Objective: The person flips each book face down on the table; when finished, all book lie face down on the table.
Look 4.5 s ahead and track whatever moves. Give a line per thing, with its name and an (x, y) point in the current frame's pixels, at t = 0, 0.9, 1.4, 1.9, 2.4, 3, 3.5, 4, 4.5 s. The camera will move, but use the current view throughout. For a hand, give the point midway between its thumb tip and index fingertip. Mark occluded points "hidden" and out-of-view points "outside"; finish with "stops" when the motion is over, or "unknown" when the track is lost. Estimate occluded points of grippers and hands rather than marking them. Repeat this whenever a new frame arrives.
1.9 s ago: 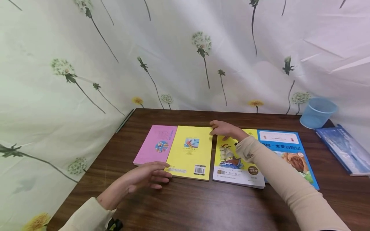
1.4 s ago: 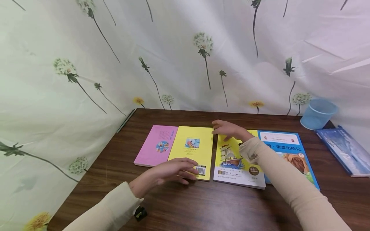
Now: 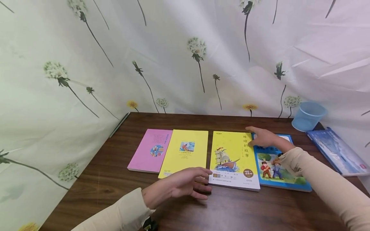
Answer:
yellow and white book with sailing ship cover: (234, 159) (234, 159) (234, 159) (234, 160) (234, 158) (234, 158) (233, 157) (231, 154) (229, 153)
left hand: (203, 173) (204, 174) (203, 174) (199, 173) (202, 171) (208, 170) (207, 166) (204, 162) (203, 159)

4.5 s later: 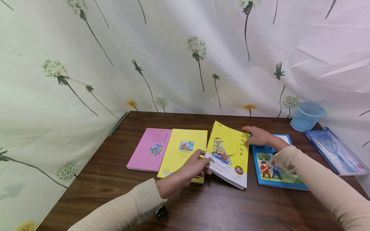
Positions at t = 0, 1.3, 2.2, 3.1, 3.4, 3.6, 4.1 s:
yellow and white book with sailing ship cover: (228, 152) (228, 151) (230, 152) (234, 149) (236, 147) (237, 145) (236, 141)
left hand: (202, 158) (204, 153) (210, 152) (206, 147) (210, 154) (213, 159) (215, 164)
right hand: (235, 135) (209, 118) (208, 115) (217, 107) (222, 105) (226, 105) (231, 104)

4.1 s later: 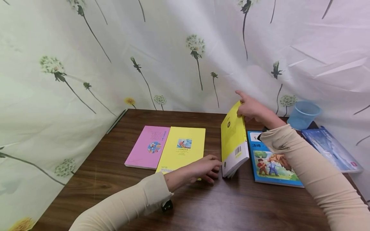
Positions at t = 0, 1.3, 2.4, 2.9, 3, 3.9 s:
yellow and white book with sailing ship cover: (234, 139) (233, 137) (230, 147) (229, 151) (229, 152) (227, 155)
left hand: (213, 161) (205, 160) (201, 160) (199, 158) (199, 159) (197, 163)
right hand: (229, 102) (238, 104) (235, 117) (233, 122) (233, 123) (231, 127)

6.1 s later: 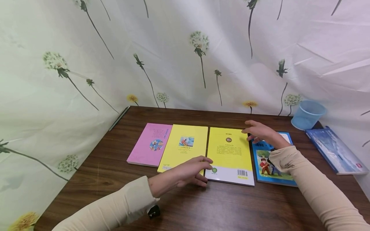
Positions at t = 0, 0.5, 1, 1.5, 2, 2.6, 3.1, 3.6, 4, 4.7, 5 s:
left hand: (205, 165) (204, 165) (204, 165) (204, 165) (212, 168) (242, 169) (252, 170) (254, 170) (252, 170) (255, 168) (255, 169)
right hand: (237, 126) (235, 126) (234, 126) (234, 126) (235, 126) (252, 126) (273, 133) (273, 135) stops

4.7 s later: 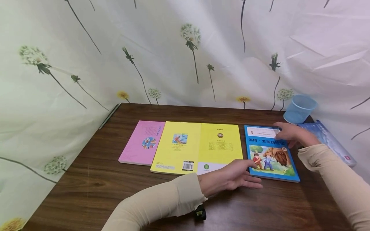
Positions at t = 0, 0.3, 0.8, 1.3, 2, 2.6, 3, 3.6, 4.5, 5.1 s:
blue book with cartoon children cover: (270, 152) (270, 152) (270, 152) (267, 151) (265, 150) (266, 150) (267, 153) (270, 153) (276, 142) (279, 136)
left hand: (249, 164) (249, 165) (247, 164) (247, 162) (246, 161) (246, 159) (248, 159) (253, 158) (250, 155) (250, 159)
right hand: (267, 131) (267, 131) (268, 130) (266, 131) (262, 132) (242, 122) (235, 125) (237, 122) (256, 109) (274, 102)

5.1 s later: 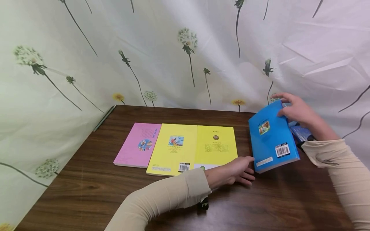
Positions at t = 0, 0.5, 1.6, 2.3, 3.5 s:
blue book with cartoon children cover: (272, 137) (271, 137) (261, 151) stops
left hand: (245, 160) (247, 160) (243, 170) (245, 173) (245, 174)
right hand: (267, 104) (270, 107) (261, 129) (260, 133) (258, 134)

